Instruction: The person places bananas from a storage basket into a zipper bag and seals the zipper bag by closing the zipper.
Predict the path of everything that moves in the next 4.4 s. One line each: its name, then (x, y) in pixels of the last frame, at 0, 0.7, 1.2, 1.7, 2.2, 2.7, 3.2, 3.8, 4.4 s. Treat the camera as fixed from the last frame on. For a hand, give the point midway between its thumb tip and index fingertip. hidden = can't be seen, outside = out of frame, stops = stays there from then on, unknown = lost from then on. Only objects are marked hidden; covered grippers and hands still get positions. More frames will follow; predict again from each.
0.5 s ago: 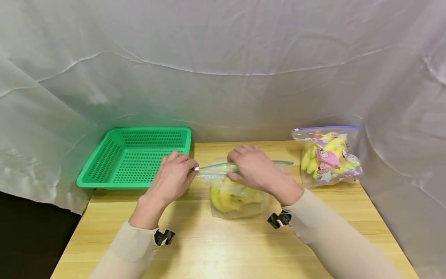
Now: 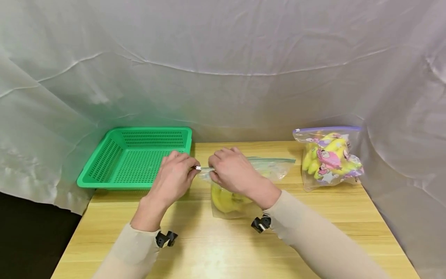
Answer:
left hand: (200, 170) (199, 174) (202, 169) (198, 171) (199, 176) (198, 173) (194, 173) (190, 172) (188, 172)
right hand: (214, 169) (205, 172) (213, 168) (218, 170) (230, 172) (238, 169) (248, 166) (264, 161) (268, 160)

